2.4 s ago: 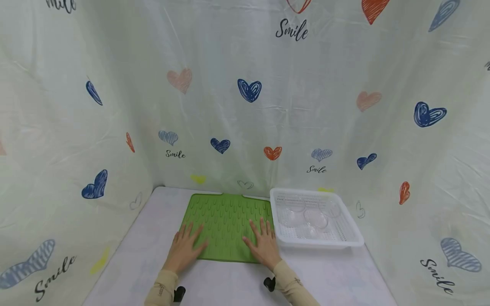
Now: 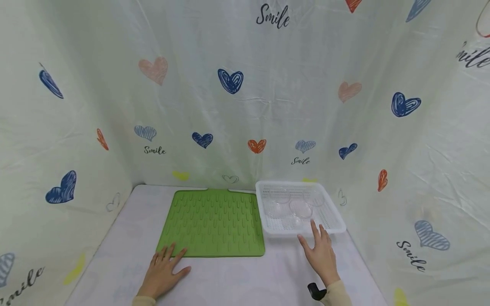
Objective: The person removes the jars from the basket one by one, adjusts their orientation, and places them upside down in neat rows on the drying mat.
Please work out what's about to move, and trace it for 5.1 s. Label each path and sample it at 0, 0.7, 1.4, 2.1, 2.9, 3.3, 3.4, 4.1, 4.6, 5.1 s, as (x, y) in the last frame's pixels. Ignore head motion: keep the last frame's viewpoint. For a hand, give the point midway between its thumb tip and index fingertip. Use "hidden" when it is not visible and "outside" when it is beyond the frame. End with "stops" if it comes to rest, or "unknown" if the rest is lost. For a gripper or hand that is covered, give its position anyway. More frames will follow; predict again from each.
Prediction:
clear plastic jar: (299, 213) (299, 213) (299, 213) (299, 212) (299, 210) (300, 209) (300, 209) (294, 204) (276, 209) (258, 213)
right hand: (305, 231) (306, 221) (299, 218) (299, 216) (300, 214) (300, 213) (300, 212) (292, 206) (275, 207) (256, 214)

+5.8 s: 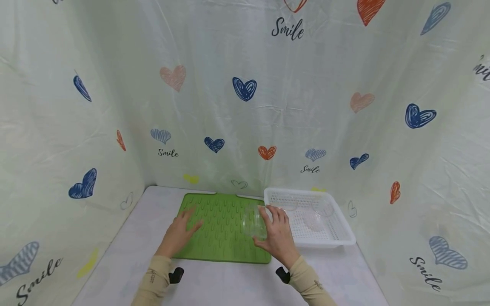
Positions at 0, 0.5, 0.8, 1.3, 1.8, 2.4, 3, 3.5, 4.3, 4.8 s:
clear plastic jar: (261, 221) (258, 223) (257, 224) (253, 224) (250, 223) (247, 219) (247, 222) (245, 223) (240, 211) (215, 199)
left hand: (196, 216) (232, 212) (242, 218) (247, 224) (244, 222) (236, 218) (234, 220) (226, 221) (187, 260) (187, 262)
right hand: (254, 225) (251, 227) (251, 227) (248, 230) (245, 231) (269, 210) (264, 216) (257, 215) (252, 201) (217, 189)

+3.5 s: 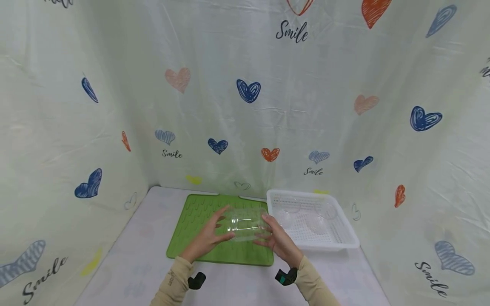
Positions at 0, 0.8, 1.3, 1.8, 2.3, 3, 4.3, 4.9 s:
clear plastic jar: (247, 224) (243, 212) (219, 200) (206, 197) (200, 201) stops
left hand: (229, 222) (190, 261) stops
right hand: (260, 217) (255, 203) (220, 190) (206, 190) (199, 202) (196, 201) (215, 205) (252, 221)

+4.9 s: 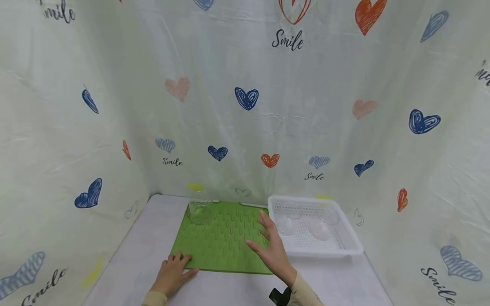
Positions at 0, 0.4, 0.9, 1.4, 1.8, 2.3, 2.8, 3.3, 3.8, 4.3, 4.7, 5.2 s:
clear plastic jar: (289, 222) (289, 222) (289, 222) (289, 222) (289, 222) (289, 222) (289, 222) (289, 222) (289, 221) (291, 218) (292, 211) (285, 208)
right hand: (252, 229) (289, 238) (309, 231) (311, 221) (306, 211) (299, 212) (293, 214) (289, 218) (290, 216) (292, 213) (294, 208) (282, 205)

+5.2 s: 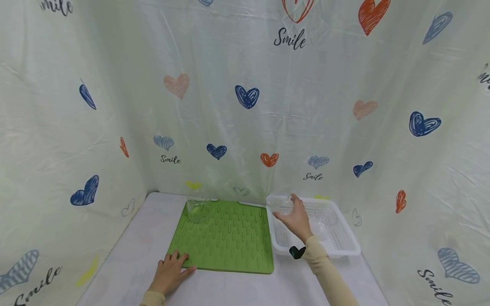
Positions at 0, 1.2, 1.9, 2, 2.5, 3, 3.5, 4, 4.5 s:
clear plastic jar: (283, 207) (252, 222) (248, 226) stops
left hand: (188, 267) (186, 234) (225, 224) (230, 224) (234, 226) (235, 225) (230, 224) stops
right hand: (281, 205) (245, 223) (242, 229) (242, 230) (240, 232) (239, 231) (264, 207) (266, 216) (259, 218)

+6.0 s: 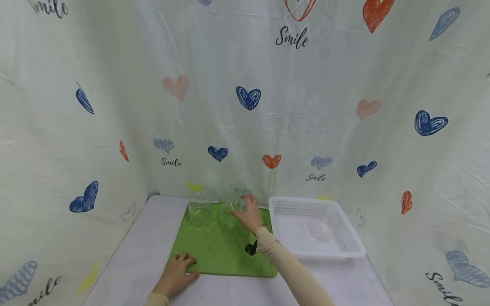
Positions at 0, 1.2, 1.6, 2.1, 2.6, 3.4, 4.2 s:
right hand: (232, 205) (225, 212) (226, 213) (229, 213) (230, 209) (251, 217) (321, 233)

